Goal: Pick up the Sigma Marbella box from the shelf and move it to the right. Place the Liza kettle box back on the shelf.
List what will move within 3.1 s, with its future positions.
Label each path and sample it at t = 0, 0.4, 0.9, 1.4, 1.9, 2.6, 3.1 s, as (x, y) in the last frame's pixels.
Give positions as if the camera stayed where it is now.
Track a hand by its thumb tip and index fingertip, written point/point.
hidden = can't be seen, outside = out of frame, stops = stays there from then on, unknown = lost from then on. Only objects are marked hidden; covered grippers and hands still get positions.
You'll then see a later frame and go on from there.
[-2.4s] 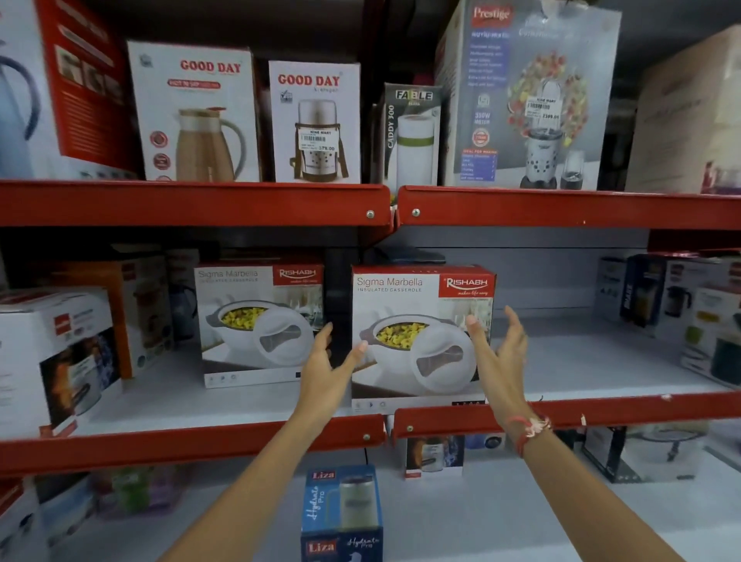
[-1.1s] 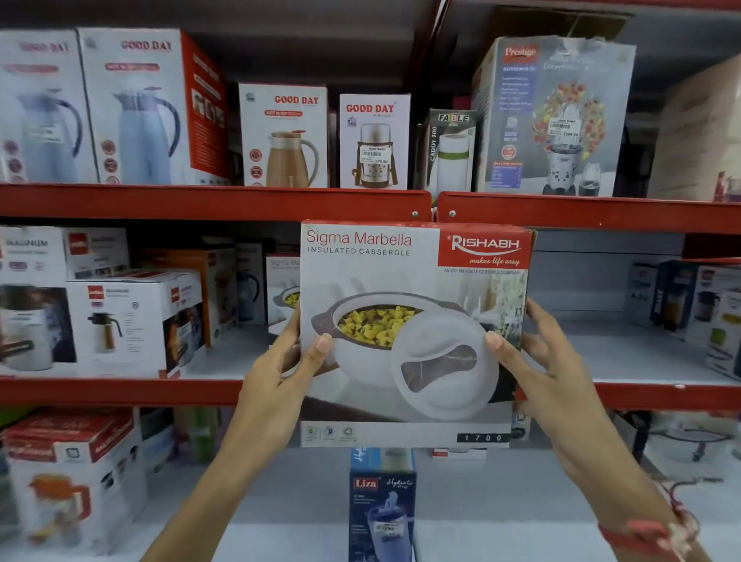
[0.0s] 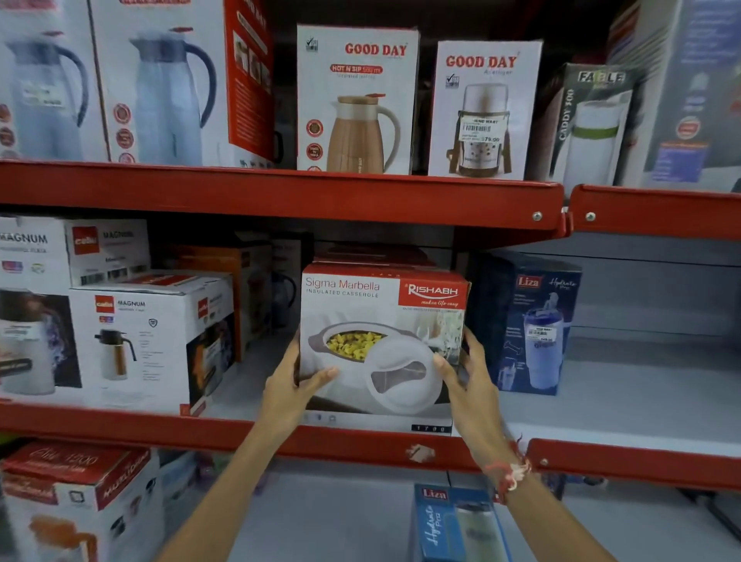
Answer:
blue Liza Hydrate Pro box: (459, 539) (459, 539) (459, 539) outside outside (609, 439) (590, 365)
left hand: (343, 369)/(315, 326) (333, 376)/(288, 333) outside/(385, 549) outside outside (569, 449)/(557, 384) (566, 371)/(543, 328)
right hand: (435, 355)/(460, 324) (440, 367)/(476, 328) outside/(516, 539) outside outside (734, 472)/(654, 378) (633, 371)/(624, 344)

